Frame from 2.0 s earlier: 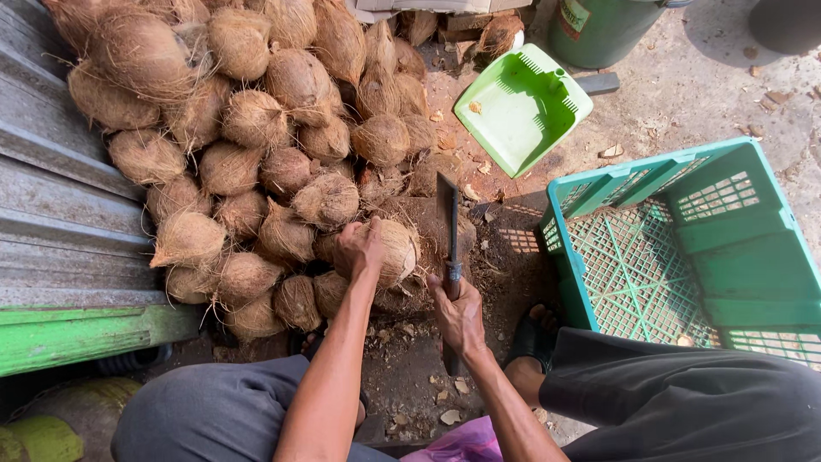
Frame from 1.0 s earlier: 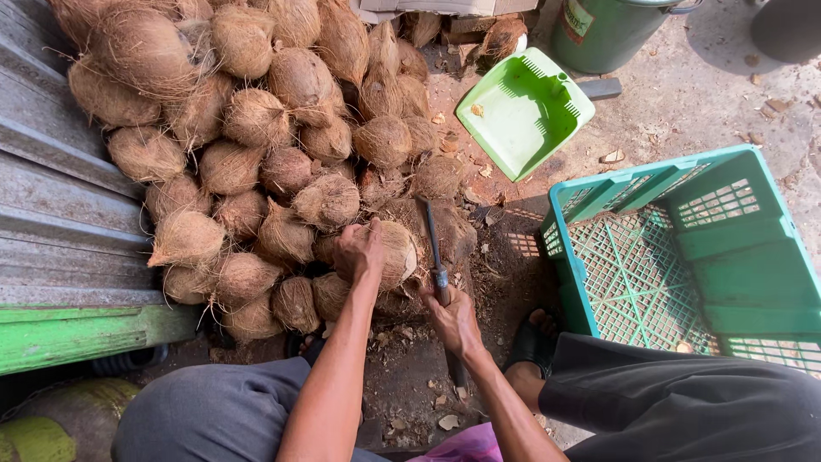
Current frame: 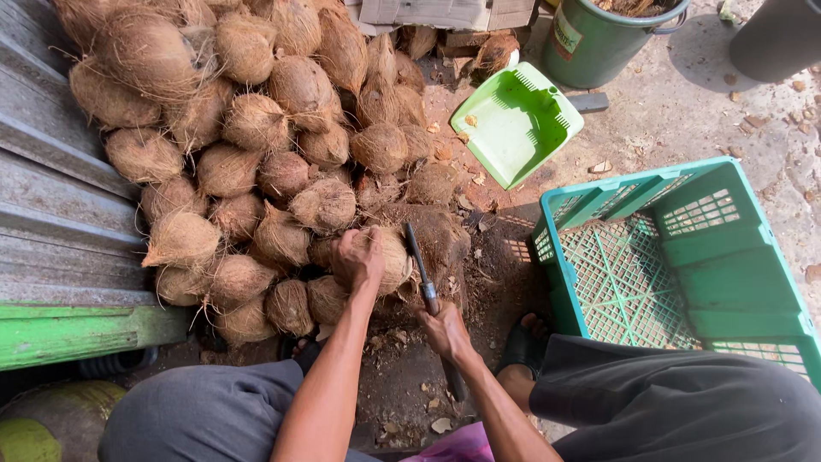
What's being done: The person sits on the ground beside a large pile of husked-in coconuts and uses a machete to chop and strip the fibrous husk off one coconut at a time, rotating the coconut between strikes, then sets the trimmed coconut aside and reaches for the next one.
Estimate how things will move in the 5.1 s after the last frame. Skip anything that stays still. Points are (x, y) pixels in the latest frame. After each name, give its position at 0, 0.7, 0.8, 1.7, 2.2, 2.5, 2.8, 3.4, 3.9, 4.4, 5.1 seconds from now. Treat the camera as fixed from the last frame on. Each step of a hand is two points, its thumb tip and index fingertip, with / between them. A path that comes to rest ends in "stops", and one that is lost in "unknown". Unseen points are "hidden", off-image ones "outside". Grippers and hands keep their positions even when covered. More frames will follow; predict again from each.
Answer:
dark steel machete: (428, 291) (439, 301) (433, 299) (455, 279) (453, 279) (479, 261) (448, 273) (442, 276) (429, 291) (442, 285) (432, 289)
partly shelled brown coconut: (380, 259) (368, 265) (360, 261) (384, 260) (386, 256) (385, 259) (382, 259) (383, 259) (385, 260) (386, 262) (381, 266)
left hand: (378, 230)/(361, 238) (354, 236)/(347, 235) (341, 236)/(331, 246) (384, 231)/(361, 231) (377, 220)/(372, 237) (376, 222)/(367, 237) (373, 221)/(364, 235) (370, 226)/(369, 245) (375, 227)/(368, 241) (378, 223)/(374, 239) (381, 238)/(364, 239)
right hand: (416, 307)/(432, 324) (429, 321)/(442, 333) (423, 325)/(431, 332) (441, 301)/(446, 302) (433, 293)/(436, 305) (447, 285)/(450, 308) (428, 293)/(440, 315) (427, 292)/(437, 315) (418, 300)/(435, 323) (428, 296)/(439, 316) (423, 309)/(422, 317)

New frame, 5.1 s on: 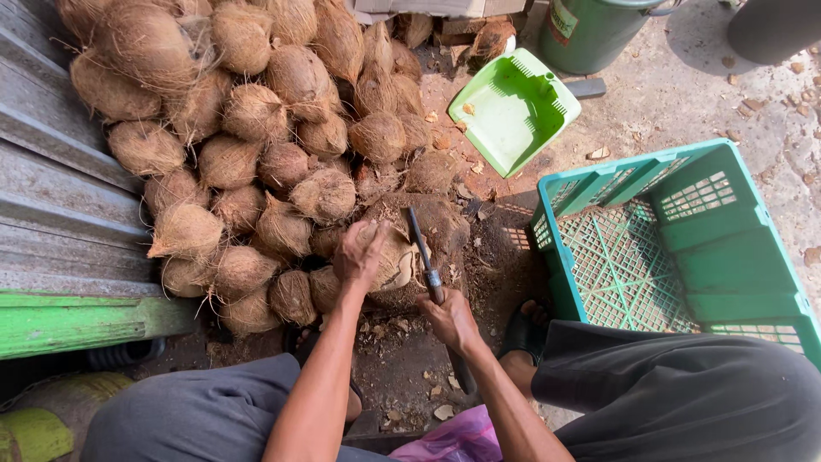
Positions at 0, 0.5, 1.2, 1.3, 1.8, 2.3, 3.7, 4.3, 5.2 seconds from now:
left hand: (382, 229)/(364, 230) (376, 222)/(357, 231) (376, 229)/(360, 232) (376, 230)/(357, 235) (359, 227)/(346, 231) (385, 228)/(358, 230) (377, 223)/(361, 236) (378, 222)/(356, 234) (382, 226)/(363, 237)
right hand: (424, 298)/(423, 305) (420, 295)/(437, 315) (423, 294)/(442, 314) (426, 285)/(443, 307) (421, 298)/(435, 311) stops

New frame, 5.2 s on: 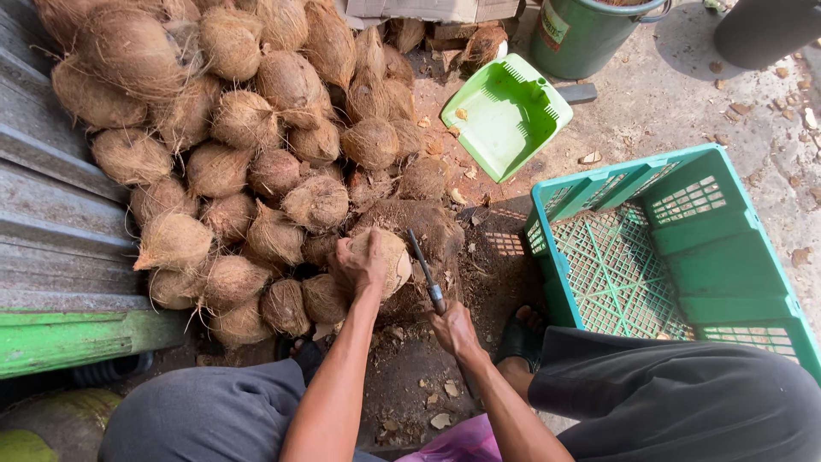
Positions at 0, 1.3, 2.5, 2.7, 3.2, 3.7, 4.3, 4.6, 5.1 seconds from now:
right hand: (425, 308)/(435, 319) (410, 298)/(428, 321) (404, 299)/(420, 319) (415, 291)/(428, 314) (418, 294)/(429, 314) (415, 309)/(429, 323) (415, 296)/(429, 313) (420, 296)/(437, 317) (410, 301)/(427, 319)

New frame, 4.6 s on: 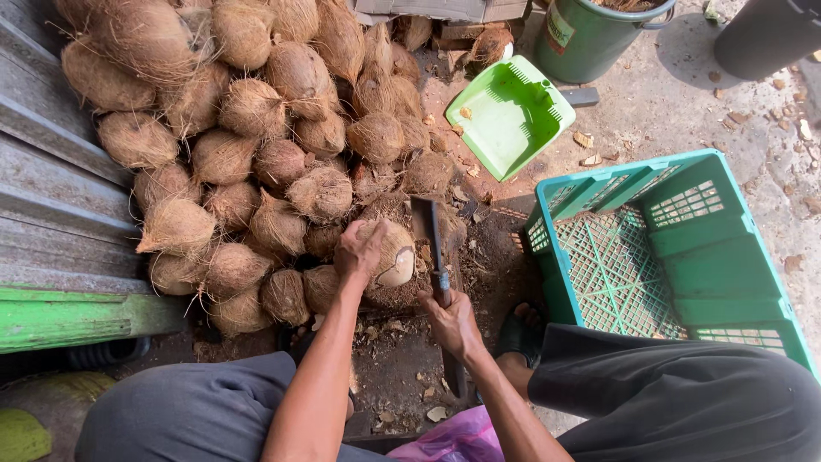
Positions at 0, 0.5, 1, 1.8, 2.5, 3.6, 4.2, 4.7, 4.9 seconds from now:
dark steel machete: (440, 280) (428, 288) (435, 273) (438, 271) (431, 279) (431, 285) (450, 265) (435, 283) (443, 272)
left hand: (383, 223)/(363, 225) (366, 218)/(361, 230) (371, 218)/(362, 229) (372, 223)/(366, 237) (378, 226)/(367, 234) (379, 216)/(359, 221) stops
right hand: (419, 293)/(436, 314) (409, 297)/(426, 315) (416, 289)/(429, 308) (419, 284)/(436, 308) (422, 290)/(435, 310) (414, 292)/(417, 309) (424, 283)/(430, 305) (416, 284)/(427, 306) (424, 284)/(433, 303)

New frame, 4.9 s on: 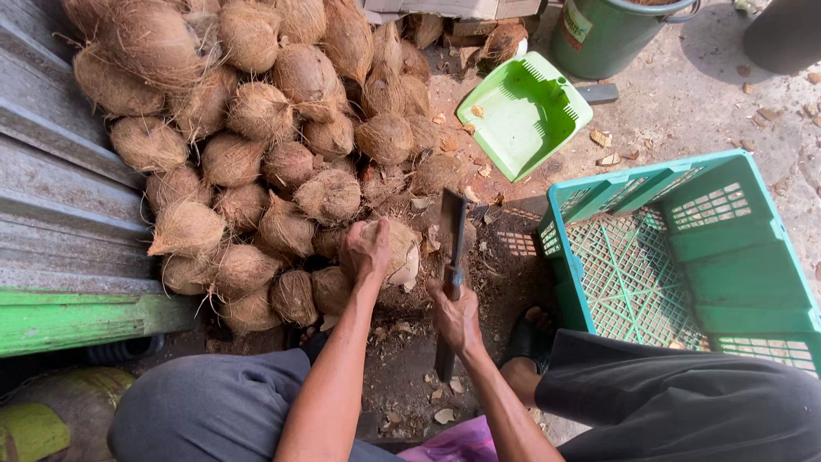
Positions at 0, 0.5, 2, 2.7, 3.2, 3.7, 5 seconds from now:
dark steel machete: (453, 275) (431, 287) (481, 257) (449, 271) (446, 283) (454, 270) (431, 284)
left hand: (382, 217)/(367, 229) (395, 228)/(355, 223) (388, 220)/(378, 227) (389, 220)/(377, 226) (385, 215)/(350, 216) (373, 217)/(366, 233) (384, 225)/(357, 233)
right hand: (433, 287)/(442, 306) (416, 303)/(431, 309) (452, 274)/(459, 298) (435, 281)/(452, 301) (427, 293)/(441, 313) (432, 281)/(444, 303) (415, 302)/(428, 316)

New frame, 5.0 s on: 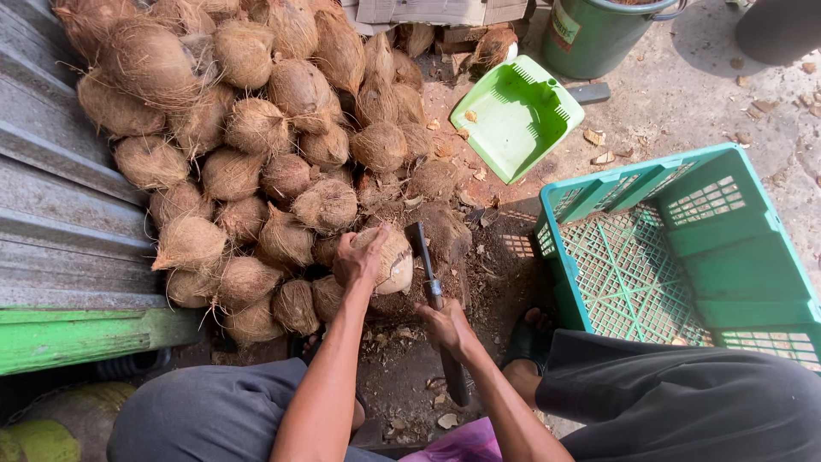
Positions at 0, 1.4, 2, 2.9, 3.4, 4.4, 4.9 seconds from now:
dark steel machete: (432, 287) (439, 286) (461, 261) (445, 284) (451, 277) (456, 268) (471, 258)
left hand: (383, 231)/(358, 240) (380, 226)/(373, 238) (380, 228)/(367, 233) (382, 223)/(367, 230) (384, 231)/(365, 233) (382, 222)/(372, 230) (382, 223)/(375, 236)
right hand: (417, 306)/(430, 320) (442, 294)/(447, 311) (447, 286)/(452, 292) (433, 287)/(442, 307) (431, 292)/(448, 307) (434, 282)/(446, 305) (441, 275)/(451, 297)

